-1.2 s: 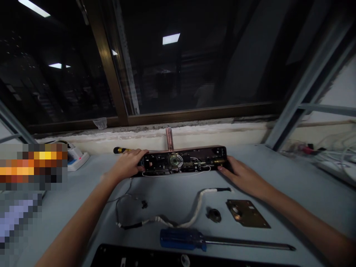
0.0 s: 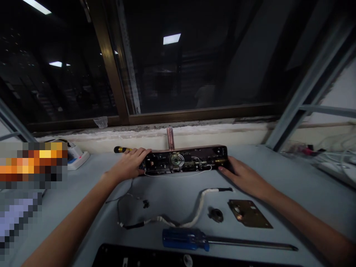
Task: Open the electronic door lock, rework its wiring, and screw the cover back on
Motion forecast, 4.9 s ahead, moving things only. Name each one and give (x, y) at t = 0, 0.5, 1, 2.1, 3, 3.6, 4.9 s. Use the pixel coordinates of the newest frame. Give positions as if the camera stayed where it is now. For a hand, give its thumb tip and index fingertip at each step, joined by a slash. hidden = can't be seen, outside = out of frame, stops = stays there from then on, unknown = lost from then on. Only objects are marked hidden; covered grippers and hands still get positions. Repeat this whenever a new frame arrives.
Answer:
thin grey wire: (125, 195) (125, 195) (125, 195) (125, 195) (125, 195) (133, 198) (150, 180)
left hand: (142, 169)/(151, 151) (147, 165)/(151, 152) (146, 166)/(151, 153) (144, 166)/(148, 154) (139, 166)/(147, 157) (142, 187)/(143, 194) (150, 163)/(147, 167)
right hand: (220, 167)/(219, 159) (220, 167)/(219, 160) (210, 147)/(208, 138) (146, 168)/(148, 148) (184, 173)/(174, 163) (242, 162)/(235, 160) (234, 167)/(227, 167)

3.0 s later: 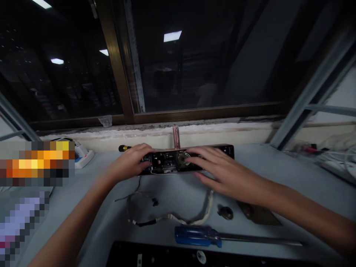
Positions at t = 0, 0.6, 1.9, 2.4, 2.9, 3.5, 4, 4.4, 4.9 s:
thin grey wire: (133, 193) (141, 196) (156, 178) stops
left hand: (148, 164)/(155, 156) (151, 186)/(152, 192) (158, 162)/(154, 166) (158, 163)/(157, 165) stops
right hand: (195, 171)/(184, 162) (252, 161)/(244, 158) (243, 165)/(236, 165) stops

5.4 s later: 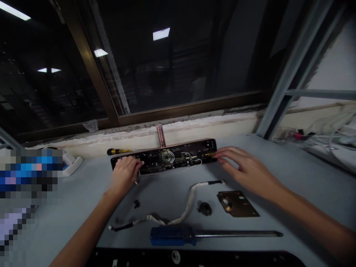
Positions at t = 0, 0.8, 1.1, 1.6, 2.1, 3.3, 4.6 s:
thin grey wire: (139, 177) (138, 179) (142, 180) (121, 187) stops
left hand: (140, 163)/(139, 165) (141, 165)/(141, 164) (142, 165)/(144, 165) (124, 164)/(123, 165) (125, 162)/(126, 160) (126, 161)/(124, 155) (125, 159)/(124, 154)

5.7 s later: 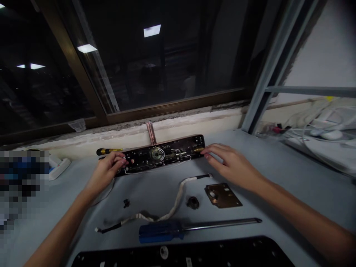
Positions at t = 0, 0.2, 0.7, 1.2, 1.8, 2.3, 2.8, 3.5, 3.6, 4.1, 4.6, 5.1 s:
thin grey wire: (111, 189) (113, 190) (90, 207) (90, 208) (91, 206) (91, 207) (90, 206) (115, 189) (114, 189) (112, 189) stops

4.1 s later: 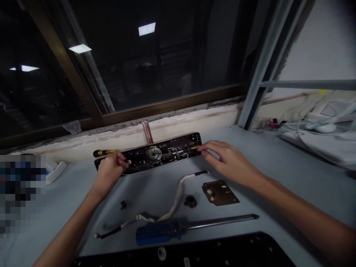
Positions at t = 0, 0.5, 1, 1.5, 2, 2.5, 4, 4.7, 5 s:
thin grey wire: (108, 191) (108, 192) (108, 193) (107, 192) (107, 193) (107, 194) (106, 194) (103, 198) (103, 198)
left hand: (126, 164)/(123, 162) (127, 163)/(122, 162) (126, 163)/(121, 163) (127, 162)/(121, 163) (126, 162)/(120, 164) (127, 162)/(121, 161) (129, 160)/(131, 149) (117, 175)/(120, 164) (116, 172)/(116, 172)

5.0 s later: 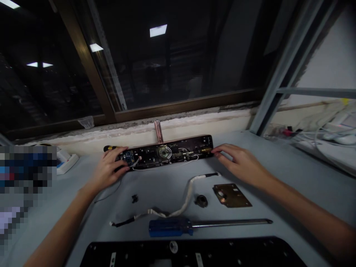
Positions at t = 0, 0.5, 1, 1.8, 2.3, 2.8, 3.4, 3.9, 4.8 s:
thin grey wire: (115, 190) (115, 190) (113, 192) (128, 176) hidden hidden hidden hidden hidden
left hand: (128, 166)/(127, 166) (125, 165)/(125, 161) (119, 182)/(112, 189) (126, 175)/(126, 181) (153, 164)/(151, 166) (151, 162)/(151, 163) stops

